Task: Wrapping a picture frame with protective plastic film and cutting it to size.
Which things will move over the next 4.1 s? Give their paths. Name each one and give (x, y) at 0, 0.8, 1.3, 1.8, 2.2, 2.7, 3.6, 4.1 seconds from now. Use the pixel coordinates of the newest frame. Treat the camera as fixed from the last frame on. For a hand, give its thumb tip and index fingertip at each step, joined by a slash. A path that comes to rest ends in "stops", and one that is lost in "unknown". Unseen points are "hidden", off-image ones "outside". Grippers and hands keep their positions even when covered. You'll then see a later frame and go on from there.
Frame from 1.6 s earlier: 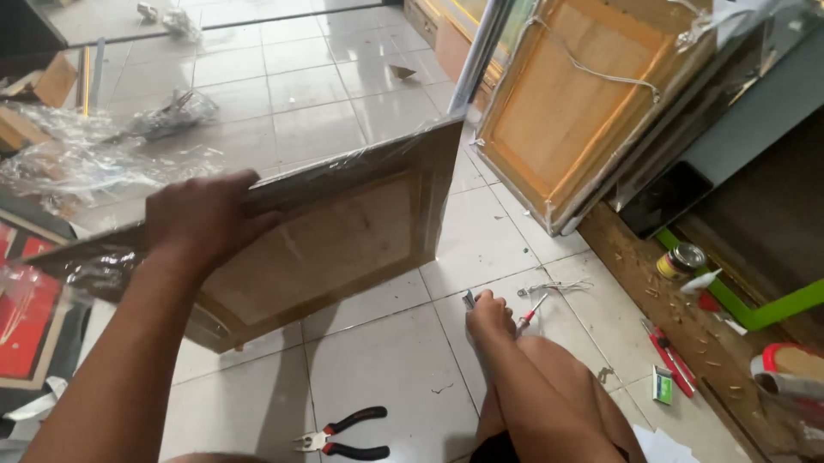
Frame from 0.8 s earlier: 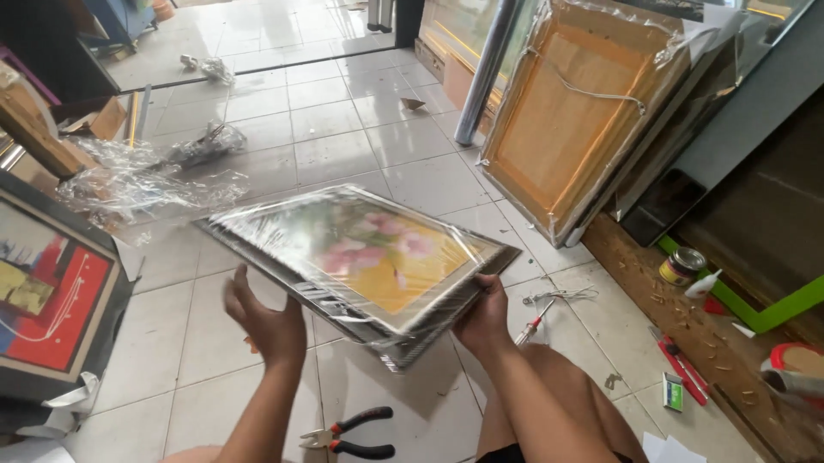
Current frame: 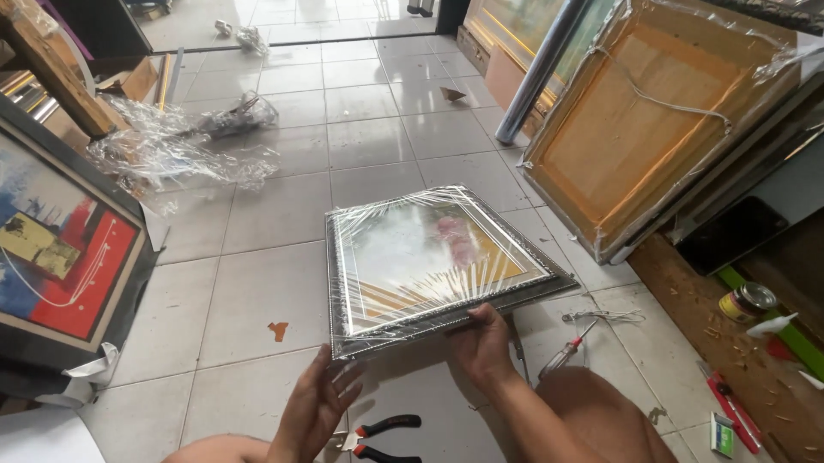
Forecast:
plastic-wrapped framed flower picture: (427, 264) (382, 261) (360, 263) (350, 256) (344, 263) (332, 270) (336, 266) (340, 257)
left hand: (323, 352)/(345, 349) (288, 349)/(347, 331) (331, 329)/(355, 319) (314, 318)/(329, 303) (307, 323)/(325, 310) (300, 323)/(334, 322) (351, 168)/(339, 136) (397, 142)/(395, 116)
right hand: (472, 316)/(458, 297) (471, 296)/(442, 298) (449, 314)/(445, 336) (446, 312)/(439, 326) (435, 331)/(426, 348) (423, 321)/(415, 295) (445, 138)/(443, 132) (445, 133)/(433, 111)

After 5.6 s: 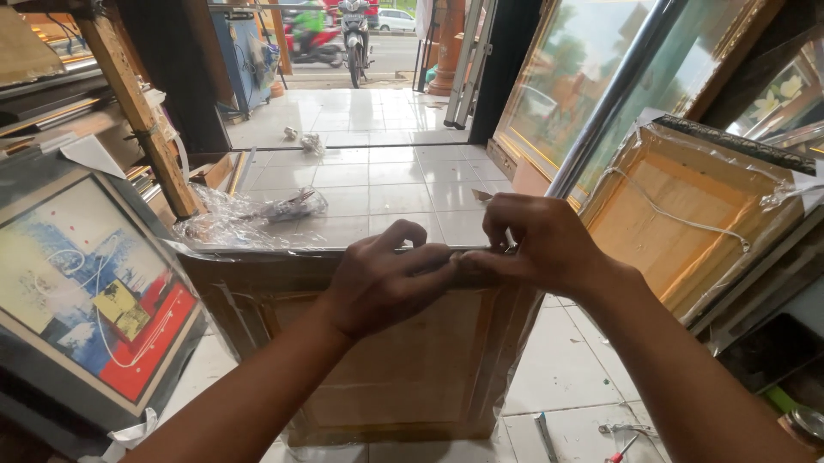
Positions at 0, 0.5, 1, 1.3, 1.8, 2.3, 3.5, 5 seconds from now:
plastic-wrapped framed flower picture: (380, 354) (381, 371) outside outside outside (374, 352) (368, 322) (384, 338)
metal stapler with teal tip: (546, 437) (546, 437) (546, 437) (546, 437) (546, 437) (546, 437) hidden (561, 400)
left hand: (454, 265)/(456, 263) (436, 261)/(395, 259) outside outside (421, 448)/(426, 453) (429, 262)/(432, 251) (429, 249)/(423, 239) (441, 232)/(423, 231)
right hand: (474, 252)/(497, 242) (486, 275)/(488, 266) outside outside (508, 438)/(504, 445) (469, 265)/(463, 242) (452, 247)/(453, 236) (565, 381)/(573, 382)

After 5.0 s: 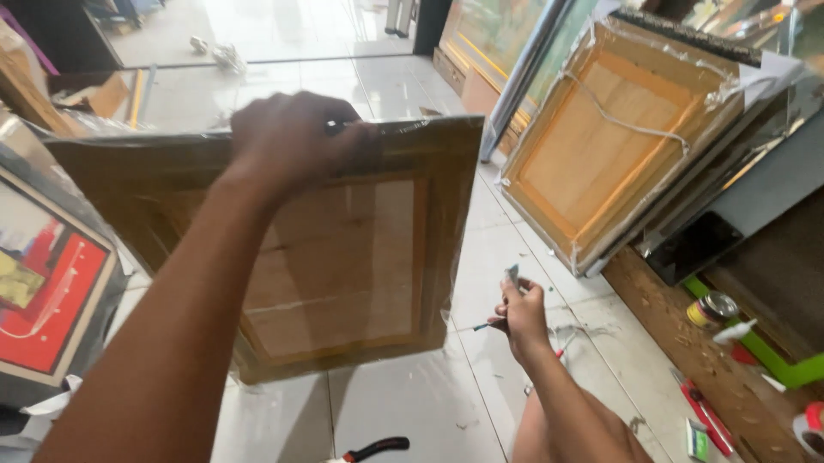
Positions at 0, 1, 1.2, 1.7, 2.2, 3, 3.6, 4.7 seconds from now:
plastic-wrapped framed flower picture: (315, 257) (302, 264) (294, 259) (301, 256) (288, 250) (292, 231) (285, 241) (275, 233)
metal stapler with teal tip: (505, 298) (382, 135) (377, 130) (403, 157) (423, 174) (368, 130) (367, 136) (498, 290)
left hand: (367, 130)/(349, 132) (343, 125)/(350, 129) (355, 130)/(341, 137) (305, 147)/(308, 110) (334, 150)/(302, 143) (341, 134)/(312, 156) (349, 151)/(310, 160) (292, 168)/(286, 141)
right hand: (508, 280)/(516, 281) (394, 143)/(417, 162) (390, 139)/(416, 161) (395, 151)/(399, 156) (436, 111)/(444, 154) (389, 156)/(404, 147) (386, 157)/(404, 149) (488, 271)/(495, 276)

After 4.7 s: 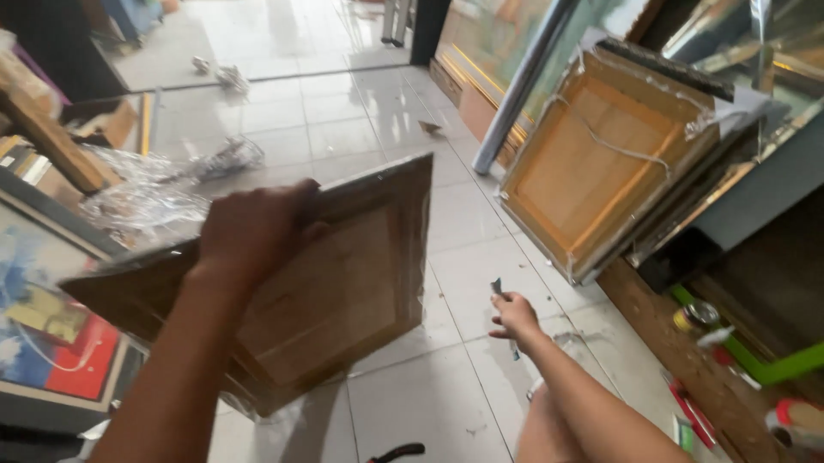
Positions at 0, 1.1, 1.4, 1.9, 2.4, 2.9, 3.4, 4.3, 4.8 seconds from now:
plastic-wrapped framed flower picture: (303, 289) (286, 288) (276, 290) (279, 282) (284, 270) (286, 275) stops
metal stapler with teal tip: (505, 315) (484, 347) (484, 347) (484, 347) (484, 347) (484, 347) (484, 347) (484, 347) (496, 367)
left hand: (315, 229)/(308, 203) (345, 235)/(340, 191) (376, 216)/(371, 149) (382, 207)/(363, 192) (378, 209)/(365, 185) (390, 196)/(391, 178) (393, 193)/(394, 188) (385, 181)/(375, 180) (410, 185)/(367, 212)
right hand: (494, 296)/(501, 298) (421, 196)/(406, 169) (418, 191)/(407, 171) (430, 187)/(414, 170) (427, 178)/(418, 183) (416, 190)/(410, 179) (417, 190)/(412, 185) (421, 173)/(453, 169) (481, 358)/(504, 353)

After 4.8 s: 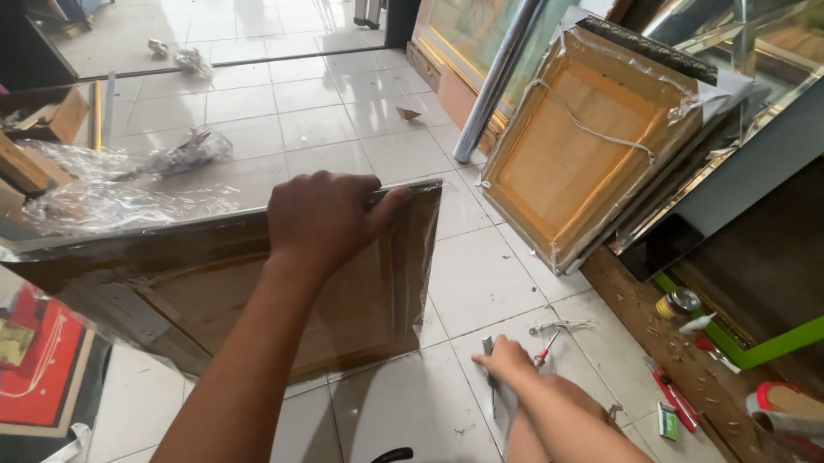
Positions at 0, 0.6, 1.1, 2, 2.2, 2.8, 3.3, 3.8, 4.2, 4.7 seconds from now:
metal stapler with teal tip: (491, 367) (479, 171) (420, 206) (449, 190) (508, 188) (462, 196) (353, 253) (424, 190) (403, 200) (396, 199)
left hand: (404, 188)/(357, 218) (397, 193)/(370, 204) (393, 194)/(368, 204) (400, 204)/(366, 207) (379, 195)/(366, 197) (373, 194)/(366, 202) (363, 192)/(349, 202) (355, 196)/(365, 183) (359, 201)/(367, 184) (358, 200)/(369, 190)
right hand: (475, 357)/(498, 351) (485, 169)/(467, 173) (425, 205)/(445, 217) (452, 184)/(449, 175) (530, 139)/(505, 140) (496, 100)/(457, 151) (332, 192)/(330, 224) (430, 201)/(423, 179) (402, 213)/(400, 189) (394, 210)/(393, 192)

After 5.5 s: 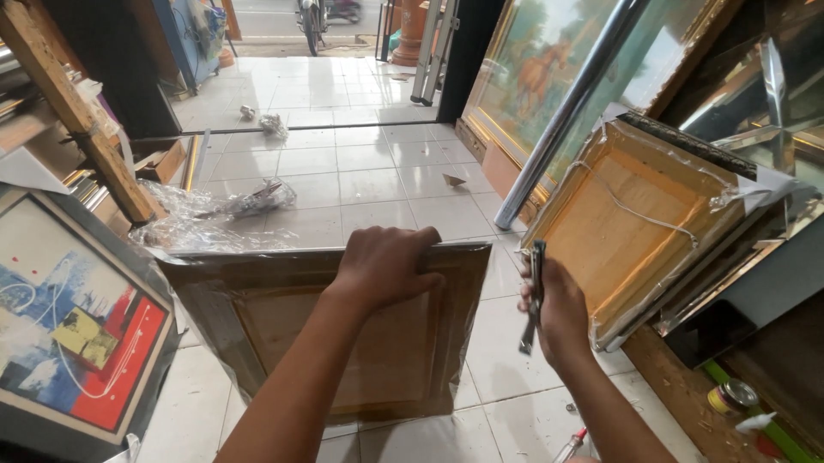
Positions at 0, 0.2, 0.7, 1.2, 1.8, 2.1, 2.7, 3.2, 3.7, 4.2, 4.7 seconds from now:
plastic-wrapped framed flower picture: (341, 337) (349, 335) (350, 330) (362, 335) (436, 346) (436, 350) (431, 351) (425, 349) (421, 341) (429, 336) (427, 334)
metal stapler with teal tip: (533, 296) (537, 373) (542, 430) (533, 426) (516, 418) (516, 418) (516, 418) (516, 418) (516, 418) (516, 418) hidden
left hand: (434, 280)/(430, 248) (435, 278)/(431, 255) (439, 285)/(430, 257) (360, 303)/(369, 214) (304, 285)/(317, 270) (299, 290)/(314, 295) (352, 296)/(350, 233) (353, 290)/(366, 267) (343, 303)/(347, 289) (380, 254)/(370, 285) (375, 256)/(363, 288)
right hand: (548, 262)/(526, 258) (528, 346)/(530, 343) (526, 409)/(536, 403) (477, 273)/(469, 266) (577, 249)/(605, 233) (383, 253)/(368, 235) (384, 280)/(380, 261) (388, 277)/(379, 273) (386, 283)/(375, 288) (388, 283)/(377, 279) (393, 296)/(372, 281)

